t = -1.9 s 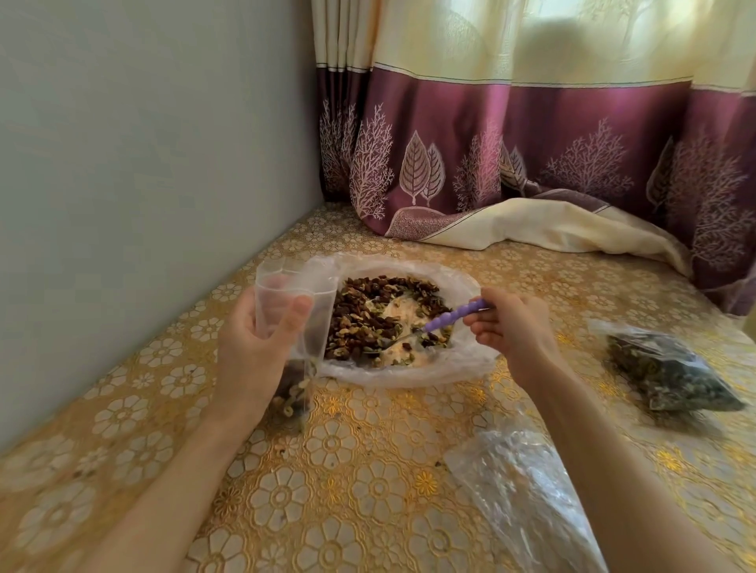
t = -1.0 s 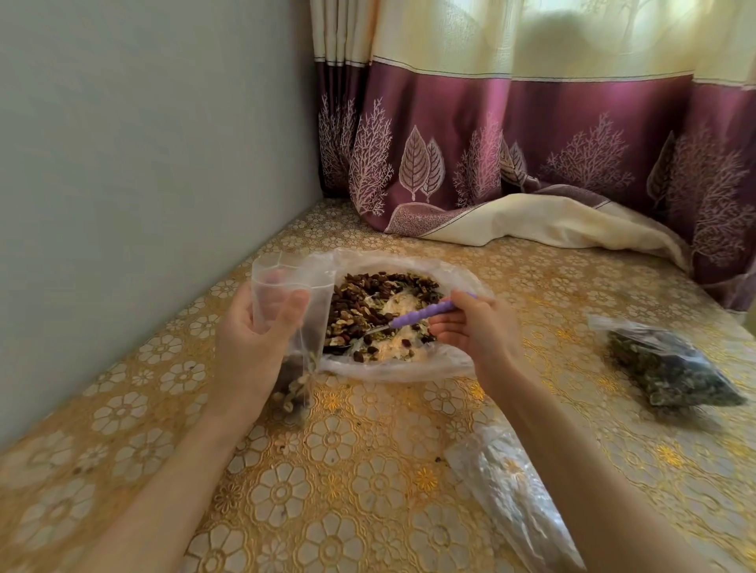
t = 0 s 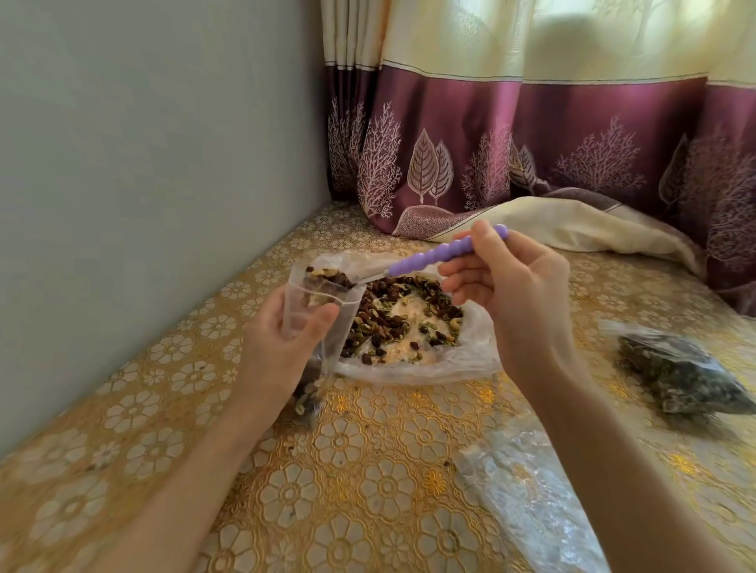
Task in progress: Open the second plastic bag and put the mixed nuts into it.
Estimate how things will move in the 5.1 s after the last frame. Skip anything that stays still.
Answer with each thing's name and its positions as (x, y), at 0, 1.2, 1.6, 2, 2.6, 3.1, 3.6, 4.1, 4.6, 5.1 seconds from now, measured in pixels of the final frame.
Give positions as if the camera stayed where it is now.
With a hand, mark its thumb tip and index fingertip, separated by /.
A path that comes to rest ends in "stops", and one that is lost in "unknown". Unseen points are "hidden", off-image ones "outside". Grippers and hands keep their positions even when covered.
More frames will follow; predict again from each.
purple-handled spoon: (402, 267) (462, 293) (462, 299) (476, 304) (461, 310) (423, 311) (431, 307) (433, 251) (377, 272) (461, 286)
left hand: (336, 308)/(330, 295) (327, 302)/(308, 279) (326, 302)/(307, 278) (322, 302)/(306, 279) (322, 302)/(305, 280) (324, 302)/(304, 278) (331, 303)/(310, 277) (339, 311)/(321, 281) (334, 311)/(318, 289) (330, 304)/(312, 278)
right hand: (472, 222)/(444, 252) (506, 267)/(489, 280) (505, 270)/(487, 284) (525, 257)/(505, 280) (507, 263)/(487, 290) (467, 288)/(445, 306) (482, 287)/(461, 301) (510, 223)/(480, 245) (434, 244)/(415, 248) (503, 253)/(486, 274)

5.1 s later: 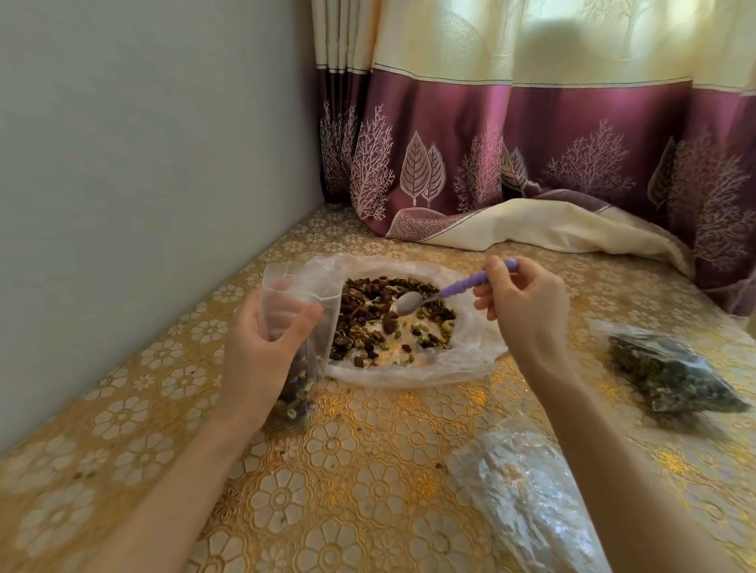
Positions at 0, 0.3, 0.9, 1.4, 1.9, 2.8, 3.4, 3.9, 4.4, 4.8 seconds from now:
purple-handled spoon: (452, 288) (442, 306) (392, 314) (422, 289) (384, 263) (405, 310) (385, 309) (411, 291) (397, 251) (372, 259)
left hand: (321, 307)/(303, 281) (318, 307)/(302, 282) (319, 307)/(302, 284) (322, 306)/(303, 284) (325, 311)/(312, 295) (310, 301)/(294, 280) (311, 302)/(298, 281) (313, 303)/(297, 281) (320, 305)/(302, 280) (319, 309)/(304, 298)
right hand: (493, 255)/(477, 276) (482, 264)/(465, 291) (429, 301)/(406, 316) (477, 276)/(461, 285) (450, 234)/(428, 250) (441, 283)/(423, 308) (408, 312)/(395, 316) (456, 290)/(443, 290) (465, 232)/(445, 247) (434, 249)/(412, 240)

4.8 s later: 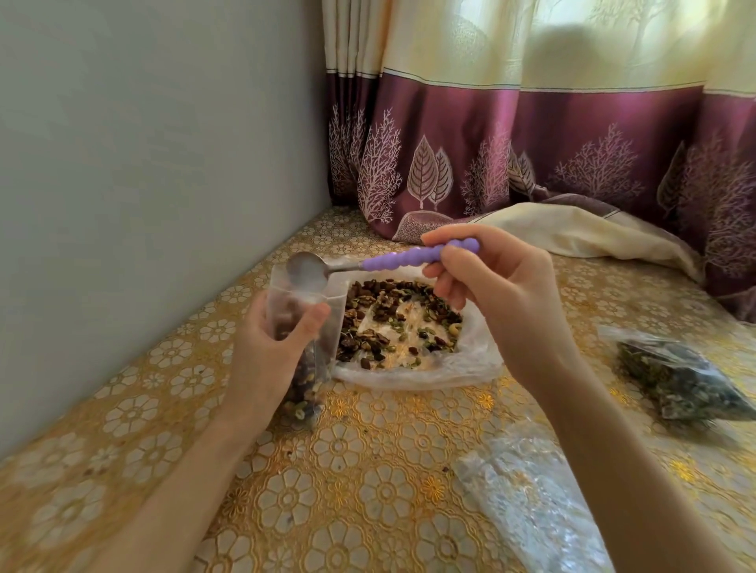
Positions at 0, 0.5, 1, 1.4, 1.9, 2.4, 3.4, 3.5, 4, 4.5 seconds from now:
clear zip bag with mixed nuts: (307, 348) (302, 348) (304, 348) (304, 347) (307, 349) (306, 349) (284, 345) (283, 344) (274, 334) (280, 337)
purple-handled spoon: (382, 261) (442, 295) (425, 307) (417, 306) (420, 259) (373, 273) (435, 316) (434, 316) (418, 311) (384, 328)
left hand: (328, 310)/(313, 299) (318, 301)/(302, 286) (320, 303)/(303, 280) (321, 304)/(304, 280) (326, 307)/(307, 283) (327, 309)/(309, 295) (299, 292)/(276, 271) (298, 292)/(275, 271) (284, 286)/(266, 268) (292, 290)/(280, 280)
right hand: (444, 252)/(422, 243) (491, 266)/(473, 284) (469, 292)/(452, 303) (456, 310)/(445, 310) (488, 246)/(472, 257) (434, 255)/(411, 251) (477, 290)/(461, 299) (476, 291)/(462, 299) (456, 279)/(440, 298) (428, 304)/(414, 320)

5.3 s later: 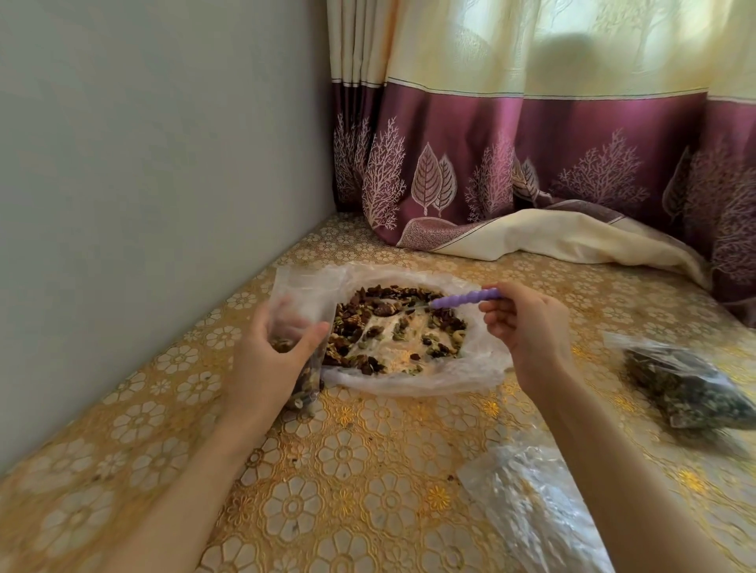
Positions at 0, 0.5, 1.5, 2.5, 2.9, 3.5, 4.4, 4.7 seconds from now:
clear zip bag with mixed nuts: (302, 337) (307, 336) (262, 334) (275, 343) (281, 345) (292, 355) (322, 351) (325, 352)
purple-handled spoon: (441, 302) (380, 274) (395, 342) (388, 367) (388, 367) (388, 367) (434, 324) (452, 332)
single dark brown nut: hidden hidden (315, 389) (335, 318) (344, 285) hidden hidden hidden
left hand: (330, 323)/(298, 291) (332, 333)/(301, 292) (270, 298)/(259, 297) (287, 302)/(275, 297) (303, 309)/(287, 303) (317, 314)/(304, 300) (355, 375)/(328, 316) (350, 386)/(320, 309)
right hand: (492, 288)/(477, 293) (439, 262)/(417, 263) (442, 332)/(433, 345) (322, 386)/(322, 380) (348, 294)/(340, 293) (416, 324)/(423, 340) (477, 295)/(462, 313) (484, 291)/(471, 316)

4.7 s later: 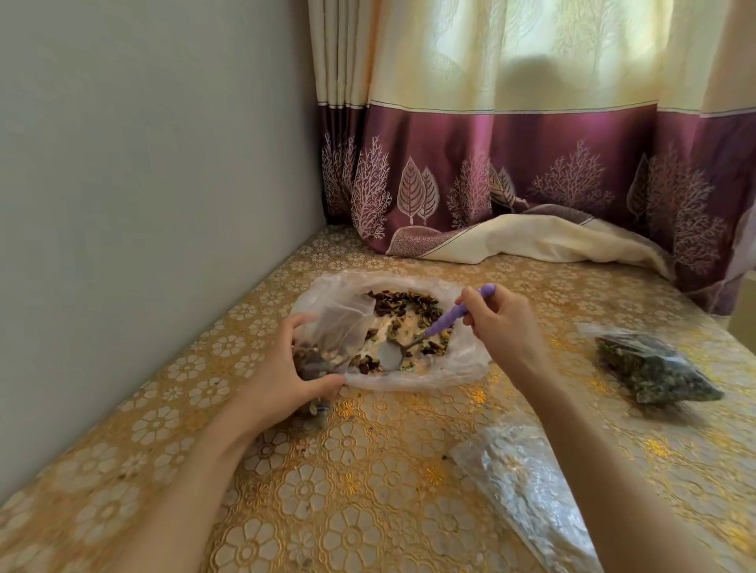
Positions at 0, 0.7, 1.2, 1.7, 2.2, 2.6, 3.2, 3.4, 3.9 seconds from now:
clear zip bag with mixed nuts: (325, 352) (276, 338) (276, 338) (277, 337) (278, 338) (281, 339) (277, 340) (274, 340) (255, 334)
purple-handled spoon: (438, 326) (422, 334) (408, 324) (374, 324) (367, 333) (397, 311) (340, 291) (336, 292) (404, 306)
left hand: (350, 381)/(319, 313) (293, 358)/(267, 321) (289, 351)/(271, 326) (291, 352)/(272, 327) (291, 353)/(271, 325) (295, 361)/(275, 331) (291, 358)/(274, 330) (291, 357)/(272, 326) (272, 340)/(252, 313)
right hand: (466, 289)/(455, 312) (461, 310)/(449, 324) (444, 293)/(436, 312) (409, 290)/(403, 317) (411, 313)/(390, 331) (443, 297)/(429, 309) (387, 267)/(375, 289) (381, 280)/(369, 283) (451, 275)/(435, 299)

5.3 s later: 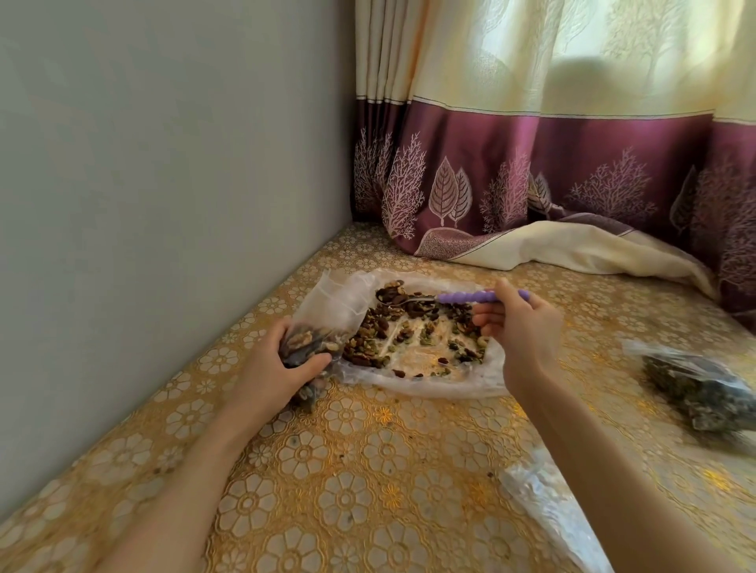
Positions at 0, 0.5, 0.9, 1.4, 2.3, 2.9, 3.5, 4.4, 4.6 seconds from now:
purple-handled spoon: (449, 297) (391, 288) (395, 268) (457, 329) (435, 327) (411, 342) (443, 300) (445, 296) (432, 333)
left hand: (331, 355)/(314, 332) (331, 355)/(312, 325) (328, 347)/(310, 321) (328, 349)/(307, 324) (328, 345)/(308, 320) (328, 346)/(309, 324) (332, 351)/(310, 325) (331, 349)/(300, 319) (330, 350)/(300, 320)
right hand: (498, 282)/(479, 297) (434, 259)/(419, 284) (445, 255)/(429, 260) (493, 297)/(483, 318) (470, 301)/(459, 319) (453, 313)/(432, 335) (494, 281)/(477, 298) (493, 269)/(476, 292) (471, 296)/(460, 322)

